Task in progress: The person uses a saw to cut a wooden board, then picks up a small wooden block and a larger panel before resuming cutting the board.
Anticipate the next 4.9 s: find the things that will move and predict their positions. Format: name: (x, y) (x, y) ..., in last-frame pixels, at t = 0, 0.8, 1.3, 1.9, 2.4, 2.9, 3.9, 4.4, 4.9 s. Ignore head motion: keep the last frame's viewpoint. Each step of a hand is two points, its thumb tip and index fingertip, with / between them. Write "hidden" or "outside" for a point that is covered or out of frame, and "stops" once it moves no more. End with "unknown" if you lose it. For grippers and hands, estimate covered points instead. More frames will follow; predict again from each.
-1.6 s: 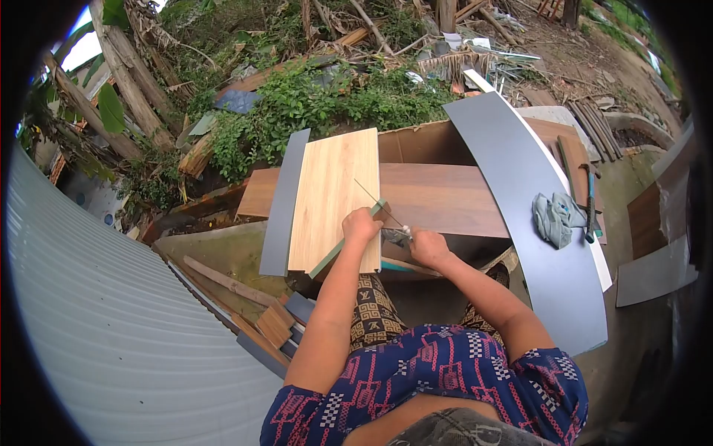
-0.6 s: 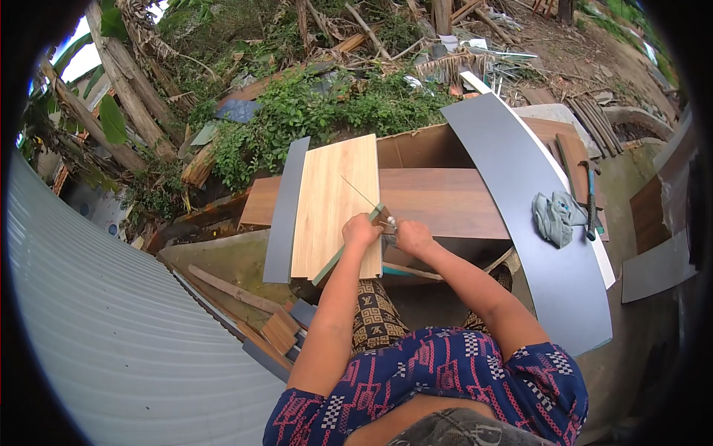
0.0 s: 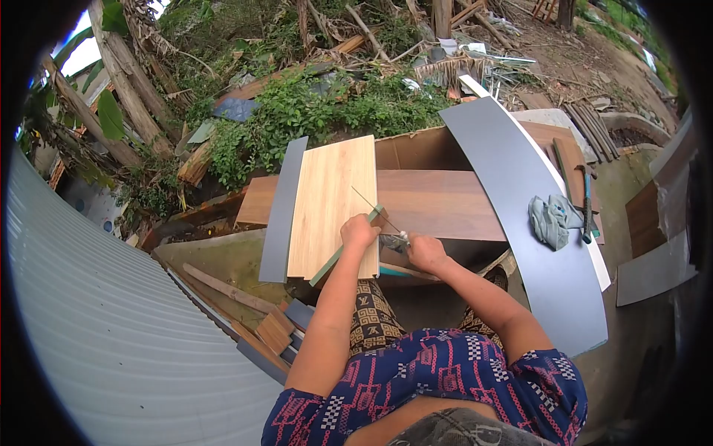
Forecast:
thin-bladed hand saw: (390, 223) (390, 222) (388, 223) (376, 208) (394, 226) (384, 218) (393, 227) (377, 210) (387, 220)
right hand: (409, 248)/(414, 242) (410, 248)/(415, 242) (407, 249)/(412, 242) (394, 234)/(398, 228) (412, 254)/(418, 247) (404, 246)/(407, 238) (412, 253)/(418, 248) (398, 236)/(399, 230) (408, 245)/(411, 239)

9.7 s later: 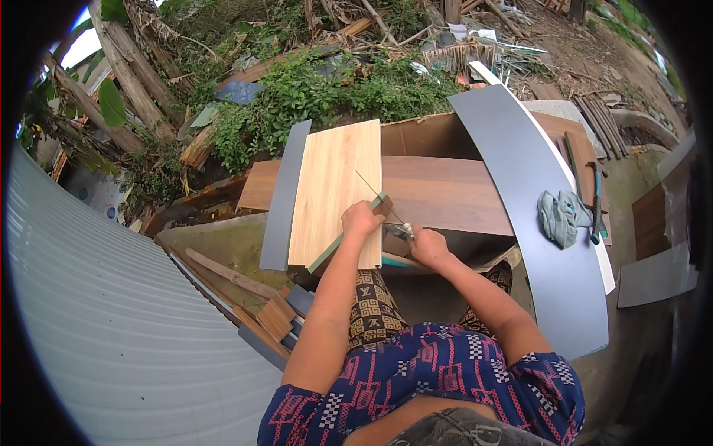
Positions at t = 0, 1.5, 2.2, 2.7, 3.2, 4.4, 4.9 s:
thin-bladed hand saw: (393, 212) (384, 202) (387, 206) (380, 197) (391, 208) (385, 202) (404, 222)
right hand: (413, 241)/(417, 234) (402, 231)/(407, 224) (406, 235)/(411, 228) (401, 225)/(404, 219) (409, 239)/(413, 231) (408, 228)/(410, 223) (426, 248)/(430, 241)

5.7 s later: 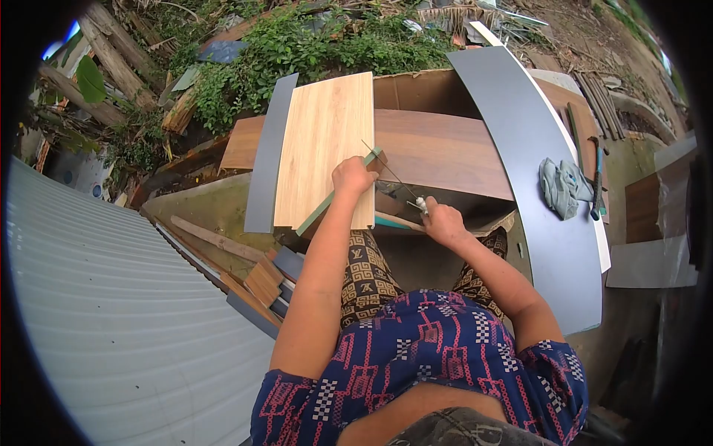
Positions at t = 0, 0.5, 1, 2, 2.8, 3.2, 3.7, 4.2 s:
thin-bladed hand saw: (404, 185) (384, 164) (383, 161) (370, 199) (339, 198) (397, 185) (405, 192) (409, 196)
narrow brown board with green edges: (338, 193) (337, 193) (341, 194) (312, 231) (297, 317) (277, 336) (267, 337) (266, 342)
left hand: (375, 176)/(361, 170) (374, 176)/(362, 170) (371, 177)/(362, 171) (326, 209)/(323, 202) (290, 289)/(293, 277) (249, 320)/(256, 307) (229, 328)/(236, 311) (239, 329)/(236, 308)
right hand: (426, 214)/(429, 207) (405, 194)/(410, 187) (401, 189)/(408, 181) (398, 227)/(404, 222) (360, 238)/(360, 227) (405, 217)/(407, 213) (415, 225)/(416, 221) (417, 226)/(418, 223)

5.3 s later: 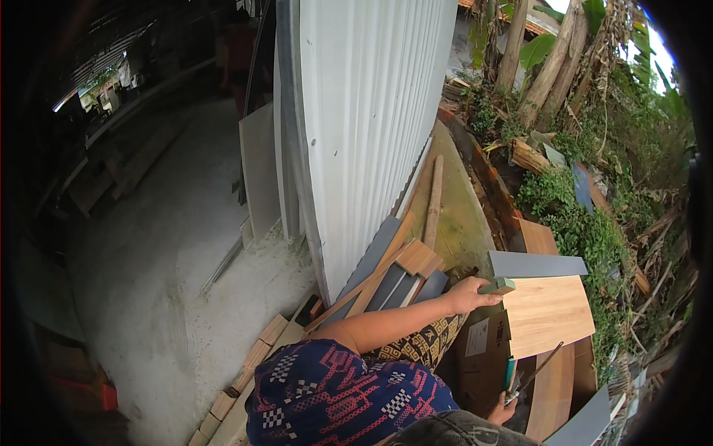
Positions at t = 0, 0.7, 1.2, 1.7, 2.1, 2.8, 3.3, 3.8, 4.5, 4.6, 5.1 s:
thin-bladed hand saw: (528, 380) (525, 381) (522, 384) (524, 384) (524, 384) (517, 371) (517, 369) (495, 395) (495, 393) (504, 384) (496, 391)
narrow brown board with green edges: (481, 292) (498, 311) (505, 342) (499, 334) stops
left hand: (498, 301)/(494, 295) (503, 324)/(501, 312) (514, 351)/(508, 332) (512, 360)/(522, 342) (512, 364)/(523, 343) (507, 362)/(521, 343) (509, 348)/(521, 342) stops
right hand: (504, 394)/(508, 393) (502, 394)/(509, 394) (501, 395)/(506, 396) (505, 394)/(506, 397) (508, 394)/(505, 399) (499, 385)/(503, 391) (499, 384)/(501, 391) (479, 406)/(483, 412) (478, 406)/(481, 412) (487, 396)/(490, 402) (480, 402)/(483, 408)

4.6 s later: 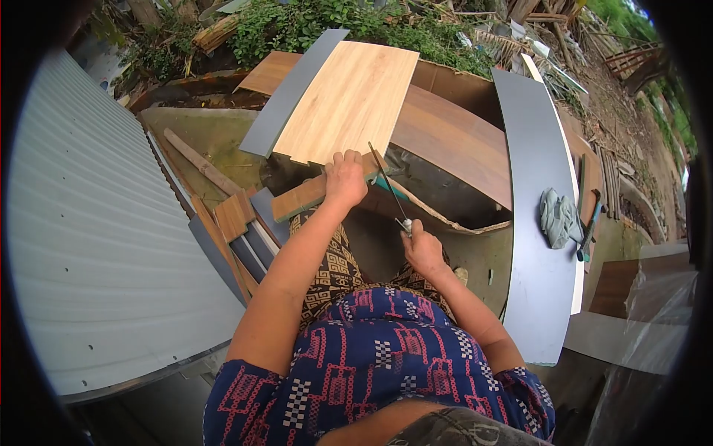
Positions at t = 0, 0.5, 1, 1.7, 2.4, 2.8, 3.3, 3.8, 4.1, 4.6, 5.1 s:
thin-bladed hand saw: (399, 204) (404, 217) (380, 167) (381, 167) (381, 167) (396, 198) (408, 230) (393, 190) (408, 235) (418, 208) (388, 176)
right hand: (403, 232)/(414, 230) (406, 242)/(417, 239) (388, 198)/(399, 196) (388, 199)/(399, 194) (389, 199)/(399, 196) (403, 228)/(412, 225) (415, 254)/(422, 250) (405, 224)/(409, 218) (418, 267)/(423, 261) (419, 242)/(430, 239) (393, 207)/(403, 204)

